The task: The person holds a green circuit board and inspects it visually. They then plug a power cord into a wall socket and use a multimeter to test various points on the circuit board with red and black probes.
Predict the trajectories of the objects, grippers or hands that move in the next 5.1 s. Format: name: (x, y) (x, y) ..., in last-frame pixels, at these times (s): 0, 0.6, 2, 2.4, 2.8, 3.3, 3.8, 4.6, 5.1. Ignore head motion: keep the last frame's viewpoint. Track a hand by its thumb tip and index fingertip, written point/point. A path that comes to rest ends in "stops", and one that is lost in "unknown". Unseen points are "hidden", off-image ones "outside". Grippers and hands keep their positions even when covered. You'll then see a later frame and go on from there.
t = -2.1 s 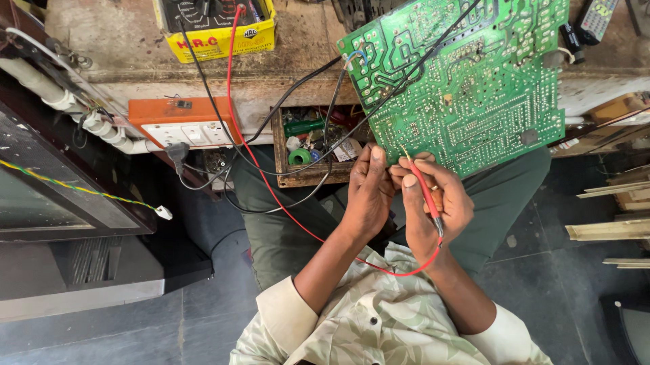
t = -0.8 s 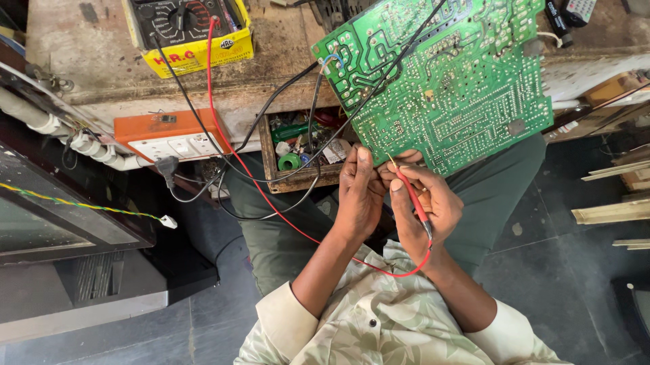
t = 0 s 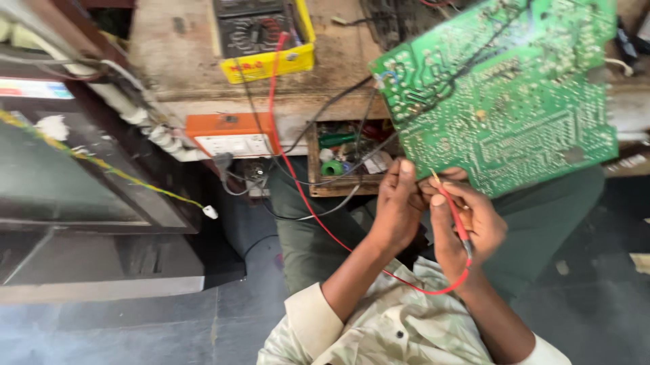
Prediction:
red multimeter probe: (454, 213) (449, 212) (451, 214) (453, 216) (454, 215) (456, 215) (457, 214) (457, 216) (469, 213)
right hand: (437, 197)/(447, 183) (431, 196)/(440, 180) (437, 199)/(446, 185) (438, 198)/(446, 182) (438, 199)/(446, 180) (441, 198)/(447, 181) (441, 197)/(448, 182) (442, 200)/(447, 184) (452, 197)/(460, 180)

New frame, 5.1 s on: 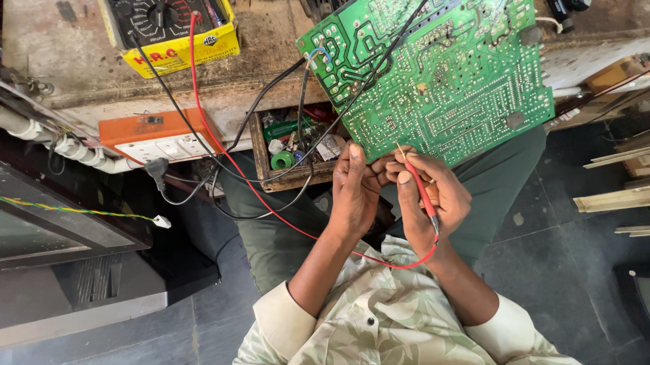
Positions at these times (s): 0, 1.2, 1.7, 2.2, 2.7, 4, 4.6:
red multimeter probe: (420, 188) (423, 184) (424, 184) (423, 184) (454, 172) (433, 173) (437, 173)
right hand: (403, 172)/(409, 154) (406, 166)/(410, 149) (406, 166)/(410, 149) (404, 167)/(408, 148) (440, 156)/(453, 143) (416, 151)/(425, 144) (420, 151)/(429, 144)

